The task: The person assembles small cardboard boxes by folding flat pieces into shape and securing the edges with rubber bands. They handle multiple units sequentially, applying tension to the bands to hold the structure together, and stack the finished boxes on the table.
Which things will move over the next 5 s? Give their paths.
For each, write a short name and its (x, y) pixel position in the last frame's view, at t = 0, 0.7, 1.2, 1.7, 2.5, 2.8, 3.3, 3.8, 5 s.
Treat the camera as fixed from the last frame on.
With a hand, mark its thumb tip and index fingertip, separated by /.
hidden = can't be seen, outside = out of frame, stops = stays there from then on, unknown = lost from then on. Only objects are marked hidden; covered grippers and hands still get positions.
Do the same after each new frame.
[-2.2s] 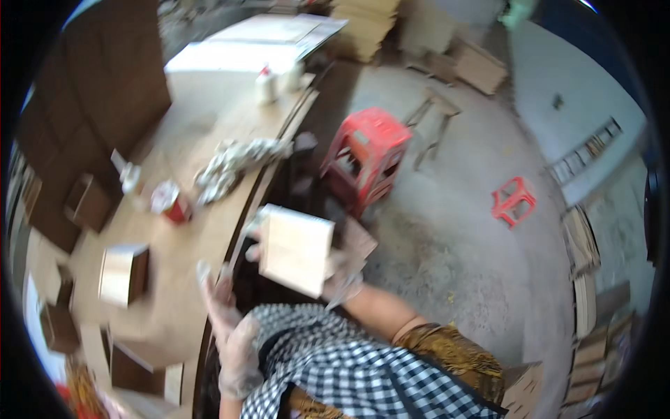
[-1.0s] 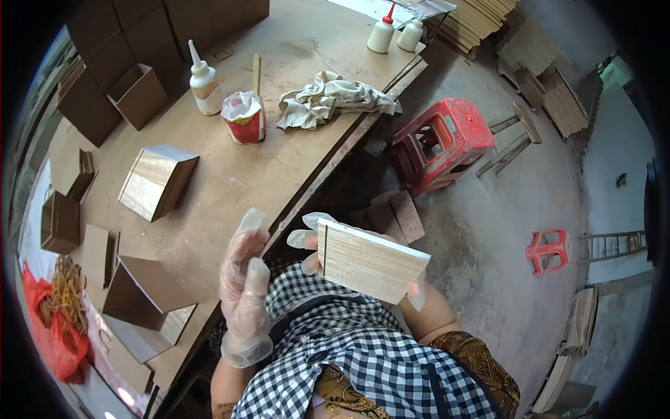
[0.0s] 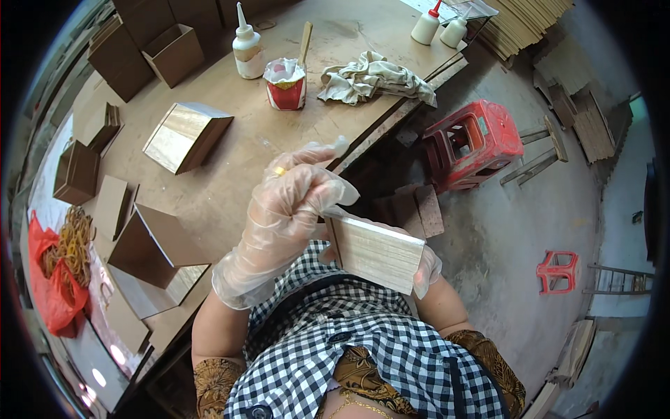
square wood-veneer panel: (377, 255) (366, 256) (353, 247) (275, 297) (295, 300) (297, 298) (249, 241) (139, 261) (143, 262)
left hand: (334, 192)/(337, 194) (319, 182)/(328, 203) (265, 256)/(263, 234) (188, 280)/(219, 256) (220, 272)/(251, 267) (219, 258)/(248, 257) (210, 341)/(201, 326) (177, 339)/(121, 269) (172, 320)/(134, 264)
right hand: (437, 287)/(328, 218) (426, 284)/(319, 224) (406, 274)/(316, 214) (328, 304)/(246, 280) (344, 302)/(264, 291) (349, 293)/(265, 288) (221, 242)/(211, 197) (181, 286)/(107, 243) (186, 290)/(120, 251)

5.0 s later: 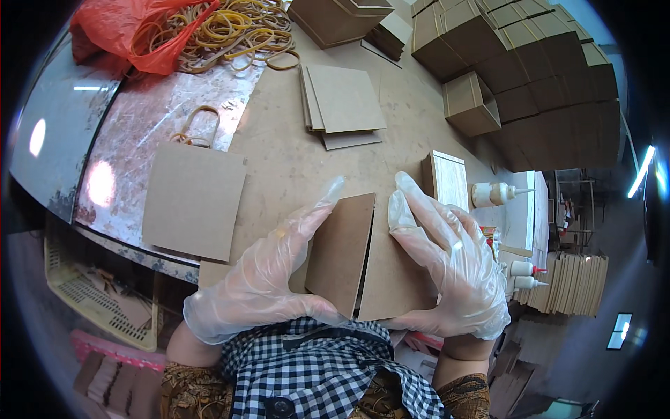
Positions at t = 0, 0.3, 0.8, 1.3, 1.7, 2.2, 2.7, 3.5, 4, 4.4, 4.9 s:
left hand: (340, 321)/(330, 203) (340, 323)/(334, 207) (340, 333)/(335, 207) (351, 341)/(360, 189) (352, 345)/(369, 186) (351, 336)/(365, 187) (355, 343)/(363, 187) (344, 354)/(361, 180) (355, 343)/(370, 179) (357, 337)/(369, 177) (353, 333)/(368, 181)
right hand: (392, 318)/(395, 217) (395, 318)/(396, 216) (392, 312)/(397, 229) (394, 311)/(396, 224) (391, 312)/(394, 226) (395, 306)/(391, 231) (390, 310)/(392, 229) (392, 307)/(391, 229) (388, 307)/(391, 226) stops

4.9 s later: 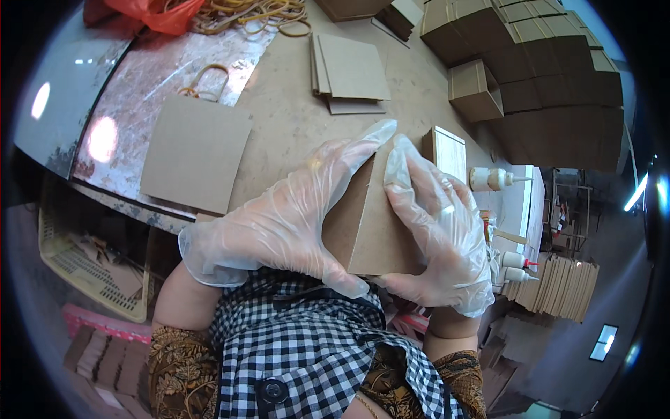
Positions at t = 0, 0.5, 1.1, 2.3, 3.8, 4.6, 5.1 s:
square wood-veneer panel: (389, 220) (458, 244) (433, 227) (413, 226) (408, 225) (421, 235) (428, 267)
small brown cardboard box: (366, 217) (457, 247) (418, 230) (396, 225) (390, 223) (398, 230) (404, 258)
left hand: (349, 296)/(373, 141) (311, 311)/(342, 121) (337, 308)/(421, 160) (330, 276)/(400, 176) (325, 259)/(407, 183) (360, 267)/(432, 170) (312, 170)/(324, 105)
right hand: (388, 272)/(390, 182) (468, 322)/(535, 180) (364, 286)/(439, 188) (361, 277)/(426, 184) (367, 266)/(418, 187) (355, 248)/(434, 183) (384, 242)/(431, 150)

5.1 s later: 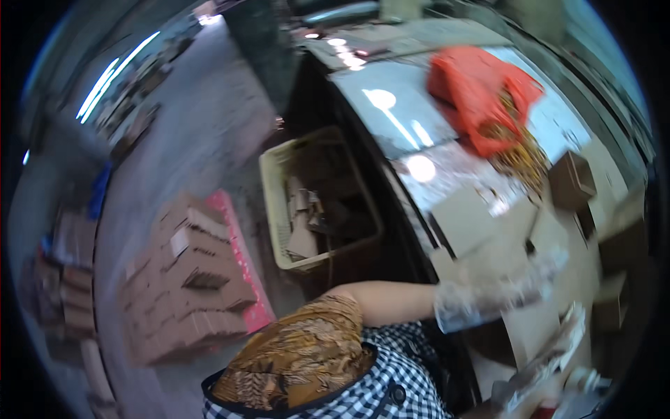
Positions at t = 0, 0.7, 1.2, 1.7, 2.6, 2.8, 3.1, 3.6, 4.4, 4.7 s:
square wood-veneer panel: (536, 319) (536, 319) (536, 319) (530, 312) (526, 314) (522, 308) (522, 316) (522, 317) (530, 324) (530, 324)
small brown cardboard box: (523, 327) (523, 327) (523, 327) (522, 315) (514, 319) (511, 312) (513, 319) (513, 321) (522, 323) (522, 323)
right hand: (518, 323)/(564, 288) (516, 322)/(547, 286) (553, 338)/(584, 315) (507, 331)/(545, 304) (545, 355)/(538, 320) (543, 341)/(537, 312) (541, 344)/(536, 315) (543, 350)/(536, 316) (555, 371)/(549, 347) (528, 384)/(520, 386)

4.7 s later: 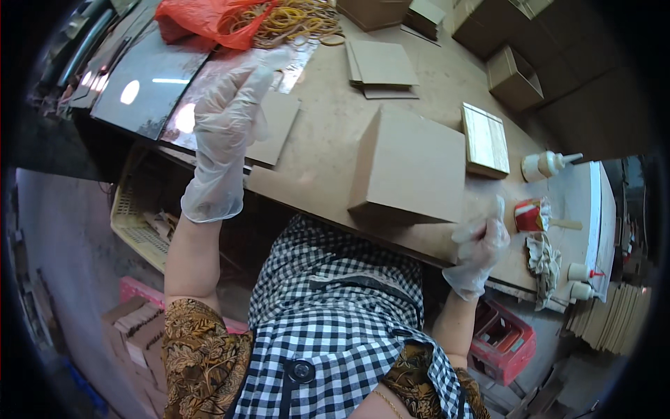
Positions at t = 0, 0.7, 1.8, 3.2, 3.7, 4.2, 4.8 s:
square wood-veneer panel: (418, 166) (418, 166) (418, 166) (418, 166) (409, 180) (407, 182) (406, 188)
small brown cardboard box: (408, 168) (408, 168) (408, 168) (408, 168) (411, 177) (411, 178) (409, 184)
yellow rubber band: hidden hidden outside (403, 129) (406, 151) (407, 155) (408, 162)
left hand: (258, 77)/(263, 67) (279, 47)/(284, 34) outside (329, 108)/(348, 75) (358, 138)/(364, 123) (369, 135)/(366, 126) (374, 146)/(373, 140)
right hand: (482, 219)/(473, 225) (475, 211)/(466, 200) (511, 135)/(509, 118) (471, 145)/(466, 122) (451, 154)/(442, 145) (452, 156)/(443, 147) (438, 154)/(427, 160)

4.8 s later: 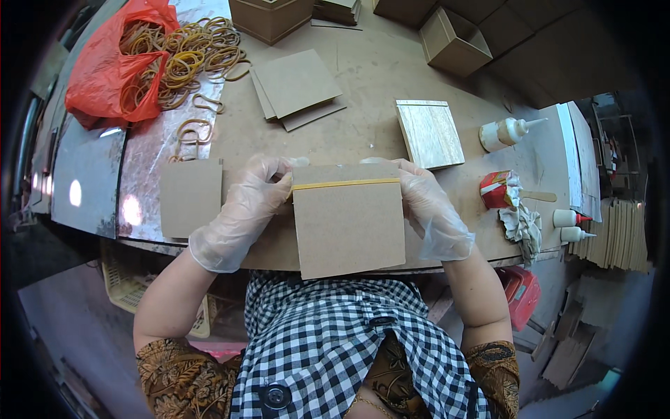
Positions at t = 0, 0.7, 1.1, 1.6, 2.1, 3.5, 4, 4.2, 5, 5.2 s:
square wood-veneer panel: (349, 220) (353, 263) hidden hidden hidden hidden hidden hidden hidden hidden
small brown cardboard box: (349, 220) (351, 248) (341, 234) (341, 235) (341, 236) (351, 241) (348, 255) (348, 254) (353, 248) (350, 205)
yellow rubber band: (347, 183) (347, 209) (338, 229) (339, 192) (340, 181) hidden hidden hidden hidden hidden
left hand: (306, 182)/(306, 170) (288, 189)/(283, 165) (286, 209)/(256, 141) (282, 182)/(267, 143) (280, 182)/(275, 160) (281, 168)/(299, 170) (231, 150)/(255, 126) (248, 185)/(252, 137) (307, 246)/(278, 168) (266, 176)/(276, 109)
right hand: (376, 167)/(368, 171) (396, 205)/(380, 171) (390, 236)/(396, 166) (390, 198)/(387, 178) (392, 191)/(394, 179) (417, 162)/(372, 186) (401, 167)/(370, 193) (442, 182)/(405, 175) unknown

